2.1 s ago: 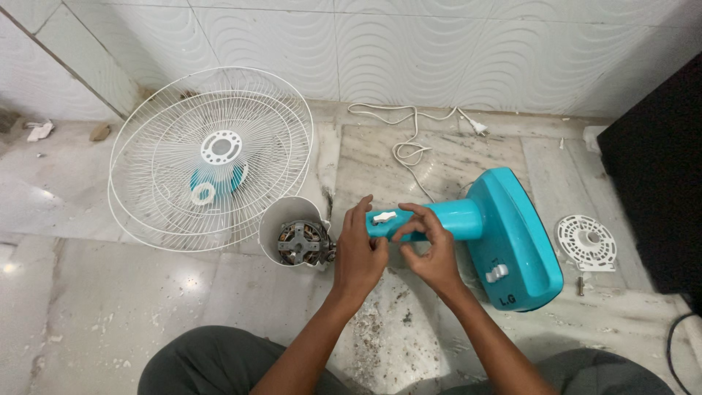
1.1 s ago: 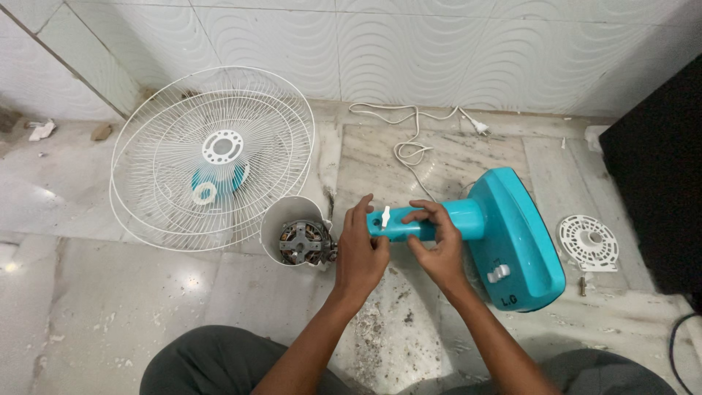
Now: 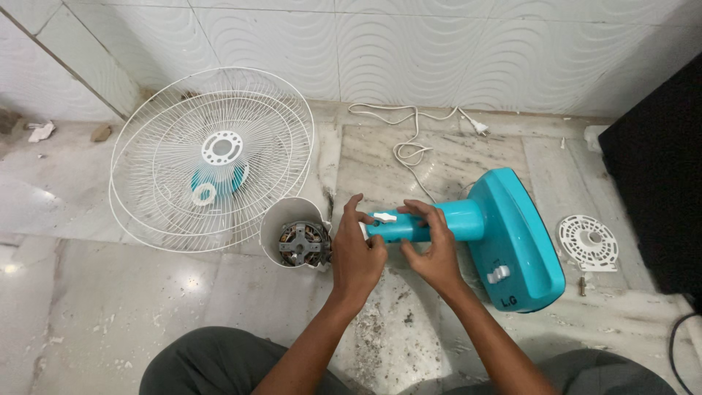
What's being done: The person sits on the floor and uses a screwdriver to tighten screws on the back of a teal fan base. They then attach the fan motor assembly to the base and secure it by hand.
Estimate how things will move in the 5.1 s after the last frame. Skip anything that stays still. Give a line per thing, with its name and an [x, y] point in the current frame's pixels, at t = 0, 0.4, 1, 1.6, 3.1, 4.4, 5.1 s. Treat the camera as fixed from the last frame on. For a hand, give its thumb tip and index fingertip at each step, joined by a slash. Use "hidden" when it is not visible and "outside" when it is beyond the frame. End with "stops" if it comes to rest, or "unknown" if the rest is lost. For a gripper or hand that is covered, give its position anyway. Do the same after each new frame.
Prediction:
left hand: [373, 236]/[359, 195] [383, 245]/[373, 189] [379, 241]/[370, 203] [383, 241]/[374, 195] [380, 239]/[373, 204] [378, 241]/[376, 216] [377, 238]/[371, 216]
right hand: [404, 243]/[408, 204] [403, 247]/[400, 209] [398, 251]/[402, 195] [392, 249]/[398, 201] [394, 250]/[395, 206] [390, 257]/[397, 197] [389, 257]/[396, 199]

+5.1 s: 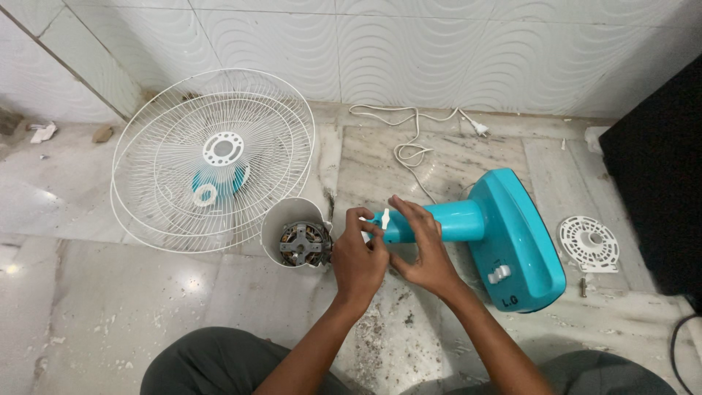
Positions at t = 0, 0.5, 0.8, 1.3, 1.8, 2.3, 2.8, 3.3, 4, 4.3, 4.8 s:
left hand: [376, 239]/[369, 216] [375, 238]/[368, 212] [376, 237]/[370, 212] [375, 239]/[369, 211] [382, 245]/[378, 209] [380, 240]/[370, 213] [376, 239]/[370, 208] [374, 242]/[369, 200] [377, 237]/[371, 202] [389, 235]/[382, 212] [391, 221]/[385, 208]
right hand: [388, 257]/[395, 199] [386, 253]/[393, 203] [389, 253]/[399, 197] [389, 253]/[394, 203] [389, 252]/[394, 202] [394, 249]/[402, 197] [396, 248]/[403, 199] [399, 245]/[408, 198] [406, 238]/[412, 195] [532, 217]/[532, 199] [576, 286]/[592, 282]

